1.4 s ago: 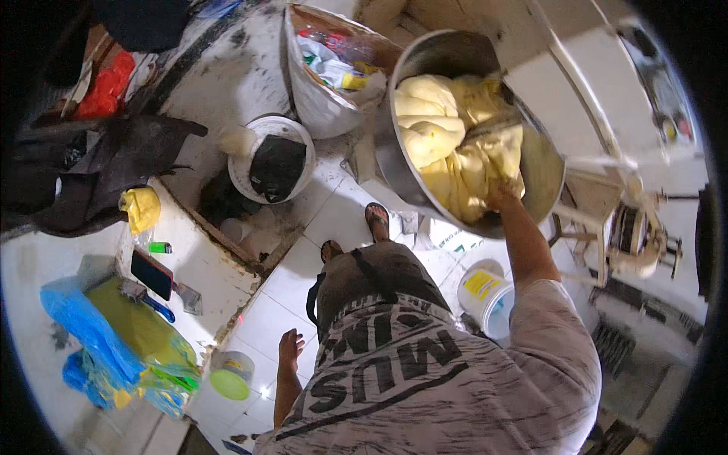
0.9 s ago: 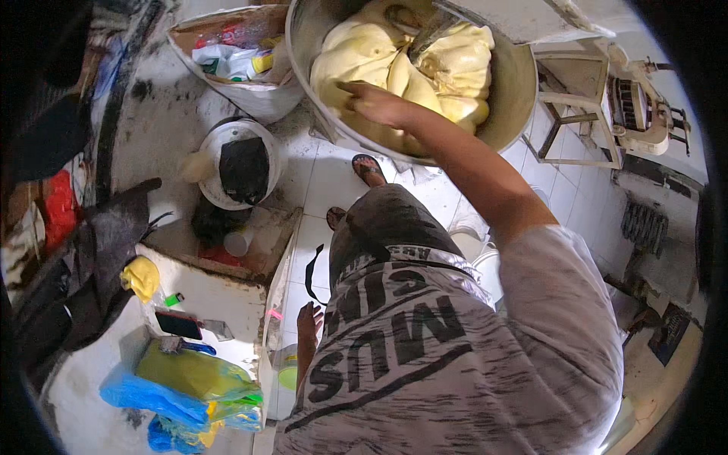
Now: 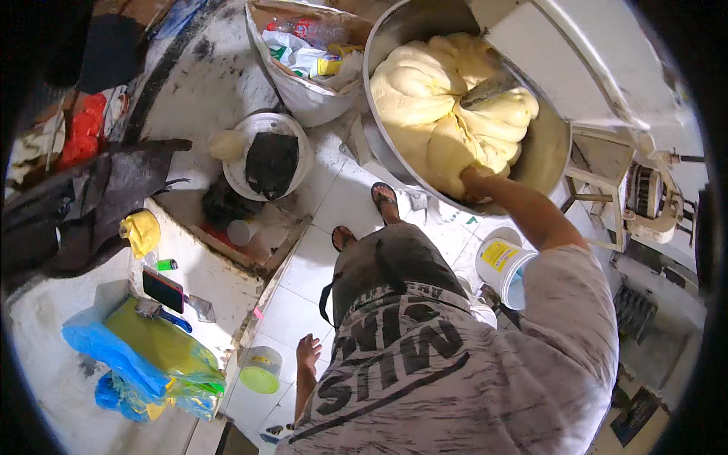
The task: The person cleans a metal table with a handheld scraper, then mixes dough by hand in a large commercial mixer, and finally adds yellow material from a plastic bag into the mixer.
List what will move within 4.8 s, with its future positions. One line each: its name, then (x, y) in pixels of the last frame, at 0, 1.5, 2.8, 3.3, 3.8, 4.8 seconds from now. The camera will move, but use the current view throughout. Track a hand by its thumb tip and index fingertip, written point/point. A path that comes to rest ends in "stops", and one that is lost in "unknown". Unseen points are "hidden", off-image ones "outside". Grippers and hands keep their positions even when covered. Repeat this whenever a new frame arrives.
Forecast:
left hand: (309, 335)/(312, 333) (322, 330)/(324, 331) (341, 323)/(344, 325) (339, 337)/(342, 339) (298, 316)/(300, 313) (339, 316)/(342, 318)
right hand: (464, 195)/(468, 188) (457, 186)/(459, 181) (381, 177)/(385, 171) (451, 189)/(453, 178) (501, 177)/(504, 167) (394, 181)/(409, 179)

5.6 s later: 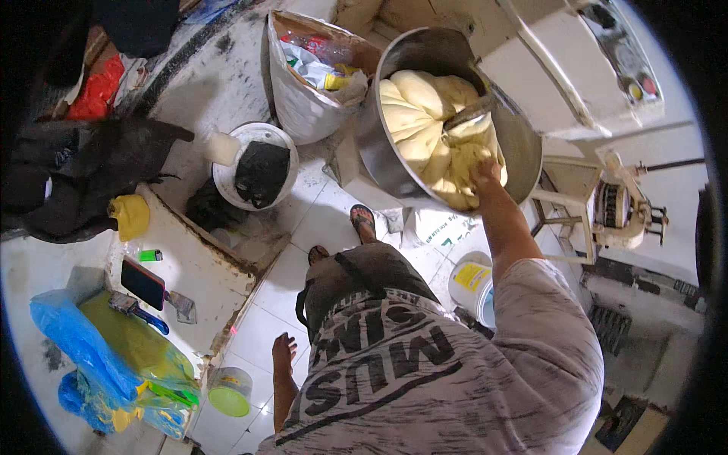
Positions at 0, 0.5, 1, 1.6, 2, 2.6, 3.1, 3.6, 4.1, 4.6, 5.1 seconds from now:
pale yellow dough: (441, 134) (435, 128) (429, 142) (431, 138) (433, 133) (416, 155) (427, 139) (431, 133) (421, 135) (410, 146) (438, 134)
left hand: (285, 334)/(287, 334) (280, 329)/(282, 331) (311, 330)/(313, 332) (277, 313)/(277, 315) (254, 328)/(257, 329) (295, 330)/(296, 329) (273, 325)/(275, 325) (259, 329)/(262, 330) (289, 321)/(291, 322) (314, 337)/(315, 340) (278, 332)/(282, 332)
right hand: (477, 173)/(478, 172) (409, 168)/(403, 166) (408, 210)/(413, 204) (473, 178)/(475, 168) (439, 182)/(436, 163) (394, 214)/(405, 212) (462, 184)/(463, 183) (460, 190)/(459, 184) (348, 173)/(352, 165) (406, 203)/(408, 198) (470, 184)/(475, 179)

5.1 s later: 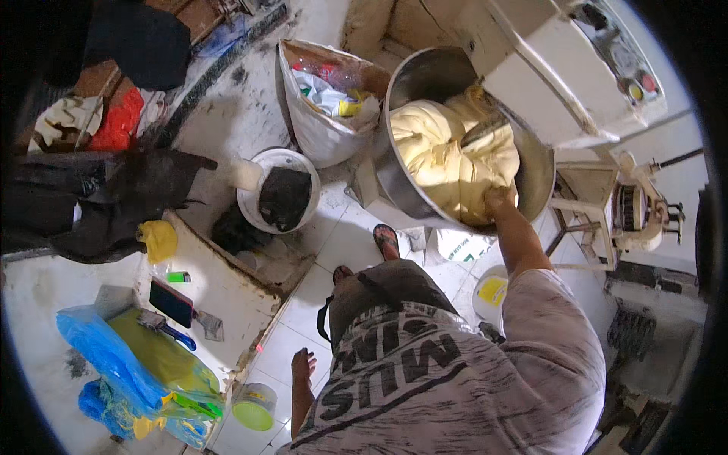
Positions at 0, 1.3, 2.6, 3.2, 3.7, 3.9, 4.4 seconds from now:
left hand: (303, 349)/(307, 349) (313, 350)/(314, 351) (324, 369)/(327, 370) (299, 352)/(302, 352) (306, 341)/(306, 338) (309, 342)/(312, 342) (319, 353)/(322, 355)
right hand: (488, 202)/(493, 196) (430, 171)/(422, 165) (478, 201)/(480, 189) (498, 199)/(497, 190) (445, 172)/(443, 141) (436, 182)/(435, 151) (393, 149)/(392, 117)

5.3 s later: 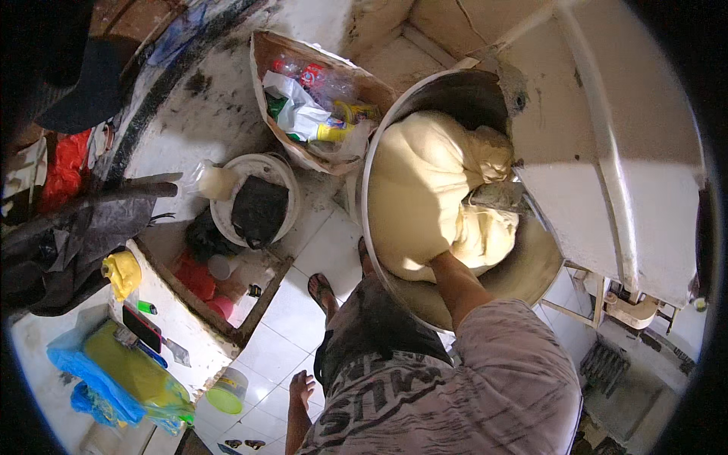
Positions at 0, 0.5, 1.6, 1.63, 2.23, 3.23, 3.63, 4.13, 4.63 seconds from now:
pale yellow dough: (441, 193) (459, 193) (444, 194) (444, 193) (454, 205) (443, 195) (447, 211) (453, 206) (445, 200)
left hand: (303, 372)/(305, 371) (302, 399)/(305, 399) (306, 380)/(308, 379) (306, 378)/(309, 376) (284, 373)/(287, 372) (307, 364)/(310, 363) (288, 372)/(289, 370) (278, 374)/(279, 371) (287, 378)/(290, 376)
right hand: (419, 245)/(424, 242) (474, 239)/(480, 238) (381, 227)/(387, 219) (382, 228)/(388, 220) (425, 255)/(423, 231) (409, 239)/(414, 229) (424, 265)/(435, 229) (427, 259)/(436, 229) (377, 213)/(397, 197)

